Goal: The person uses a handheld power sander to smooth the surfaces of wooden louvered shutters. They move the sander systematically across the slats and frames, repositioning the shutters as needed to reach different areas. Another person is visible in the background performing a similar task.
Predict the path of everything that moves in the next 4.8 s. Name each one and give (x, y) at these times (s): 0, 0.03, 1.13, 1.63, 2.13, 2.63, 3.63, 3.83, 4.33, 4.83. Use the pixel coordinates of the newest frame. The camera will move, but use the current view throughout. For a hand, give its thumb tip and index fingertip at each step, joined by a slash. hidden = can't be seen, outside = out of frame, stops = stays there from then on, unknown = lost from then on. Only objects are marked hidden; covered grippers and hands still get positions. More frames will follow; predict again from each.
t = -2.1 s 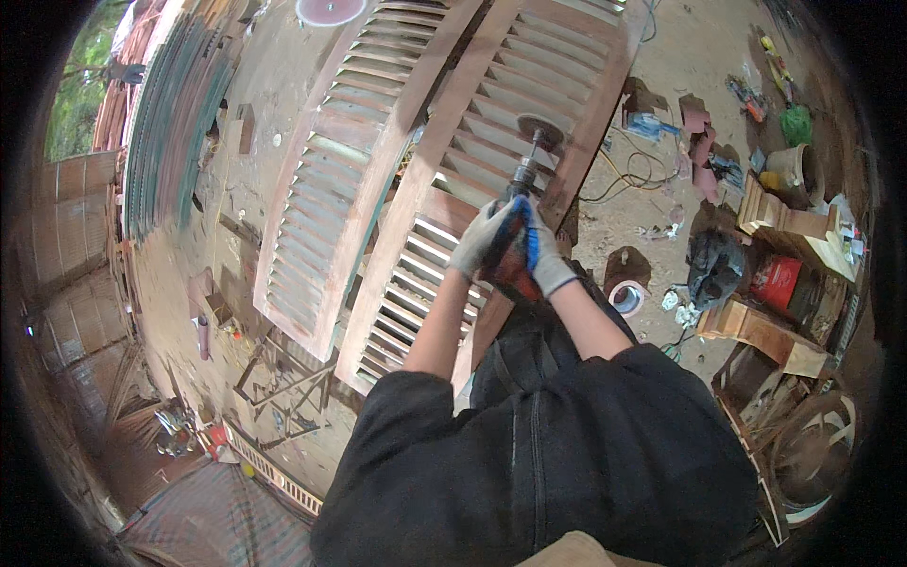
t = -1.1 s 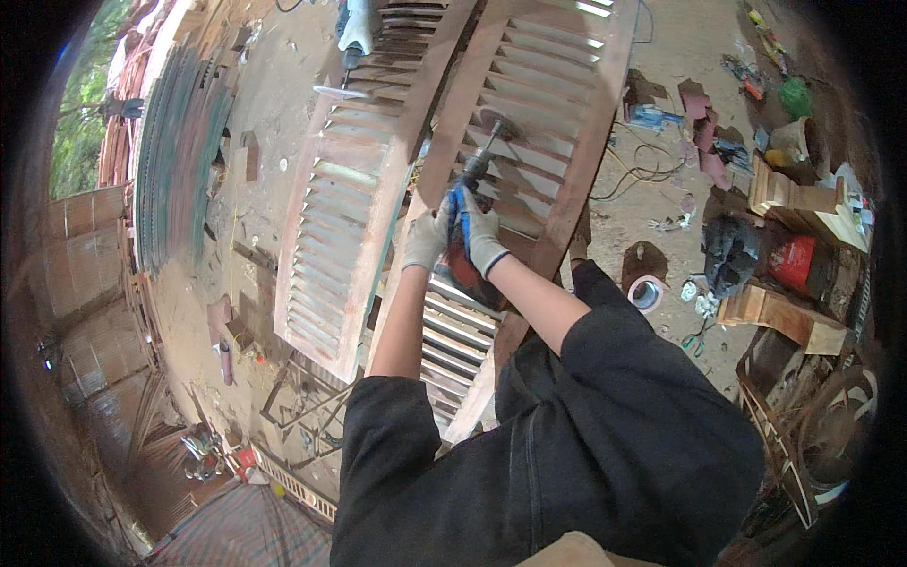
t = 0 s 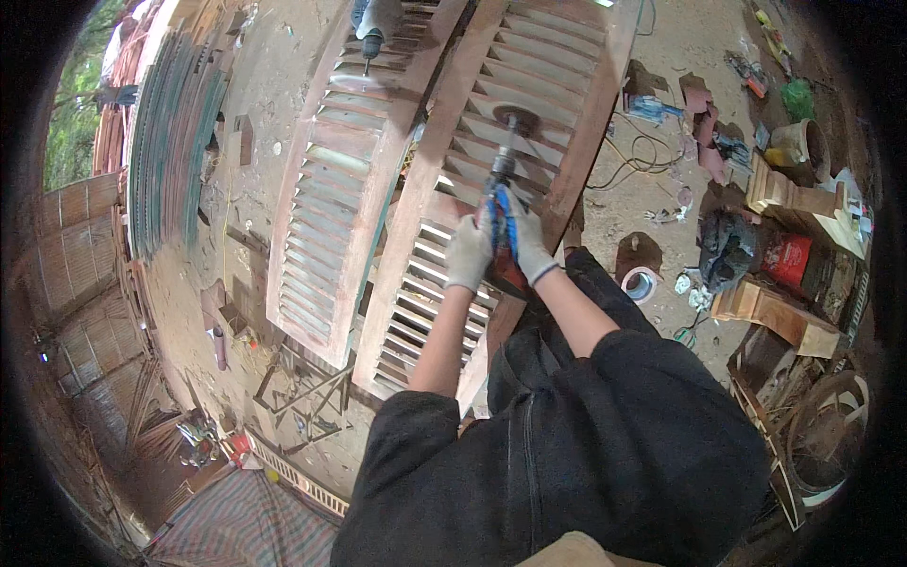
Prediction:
red power drill with sanding disc: (497, 210) (506, 212) (466, 174) (454, 170) (521, 196) (529, 197) (475, 179) (522, 187) (522, 174) (508, 180)
left hand: (481, 207)/(471, 223) (489, 212)/(478, 226) (445, 168)/(434, 181) (434, 161)/(426, 172) (507, 191)/(502, 208) (520, 193)/(512, 213) (467, 170)/(454, 182) (505, 177)/(492, 190) (511, 172)/(493, 187) (497, 174)/(485, 194)
right hand: (500, 187)/(495, 196) (510, 192)/(504, 201) (462, 154)/(476, 165) (457, 144)/(475, 157) (524, 178)/(542, 184) (537, 176)/(551, 186) (483, 157)/(492, 166) (530, 163)/(525, 171) (534, 159)/(530, 166) (523, 161)/(509, 166)

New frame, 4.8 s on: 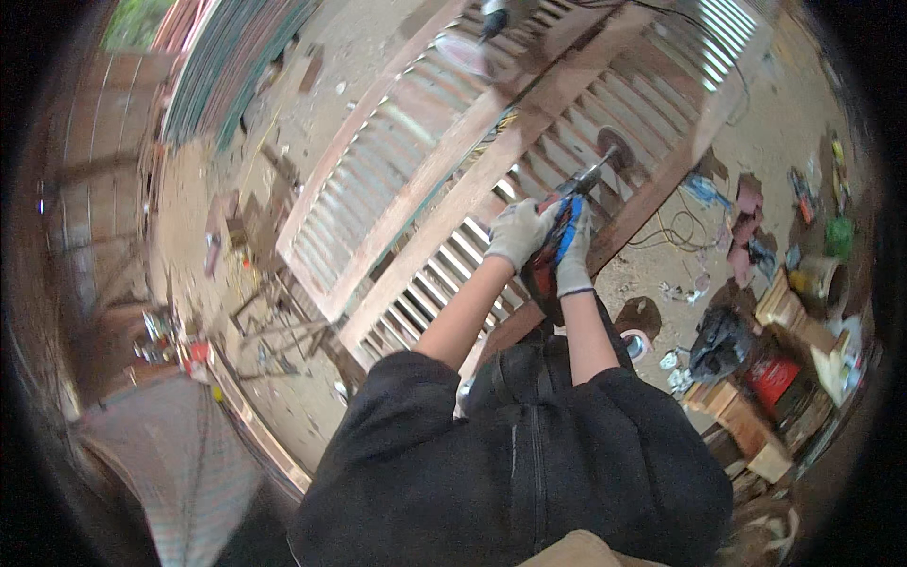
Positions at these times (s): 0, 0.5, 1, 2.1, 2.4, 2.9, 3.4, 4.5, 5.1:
red power drill with sanding disc: (561, 213) (615, 261) (565, 379) (664, 362) (697, 272) (684, 130) (651, 94) (673, 103) (643, 84)
left hand: (557, 204)/(536, 217) (615, 293)/(583, 278) (560, 355)/(579, 348) (643, 335)/(681, 323) (658, 243)/(684, 234) (652, 119)/(657, 114) (611, 90)/(615, 89) (634, 109)/(636, 107) (606, 86)/(610, 86)
right hand: (581, 200)/(566, 199) (652, 249)/(614, 244) (586, 371)/(576, 357) (680, 351)/(662, 339) (751, 305)/(721, 262) (720, 108)/(703, 111) (668, 71)/(660, 86) (684, 76)/(671, 91) (663, 63)/(655, 74)

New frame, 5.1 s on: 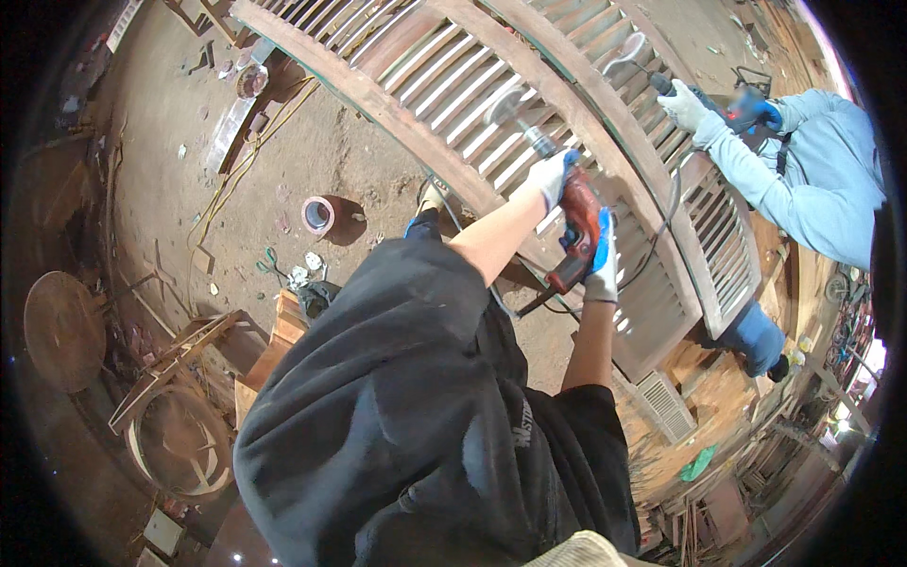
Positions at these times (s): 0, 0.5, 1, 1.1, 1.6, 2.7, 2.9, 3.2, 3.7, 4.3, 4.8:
red power drill with sanding disc: (574, 194) (580, 215) (557, 238) (562, 239) (566, 234) (549, 250) (449, 227) (235, 235) (175, 229) (157, 188) (183, 96)
left hand: (571, 153)/(572, 160) (582, 175)/(584, 184) (556, 195)/(560, 203) (557, 196)/(561, 204) (560, 189)/(564, 195) (530, 199)/(541, 200) (398, 171)/(444, 175) (206, 188)/(219, 175) (152, 221)/(158, 207) (134, 190)/(141, 177) (201, 36)/(206, 45)
right hand: (597, 220)/(586, 212) (603, 245)/(593, 234) (588, 257)/(572, 250) (591, 257)/(575, 249) (596, 252)/(582, 240) (591, 289)/(577, 269) (533, 295)/(511, 263) (384, 238)/(399, 225) (261, 146)/(260, 153) (369, 162)/(379, 165) (278, 176)/(300, 156)

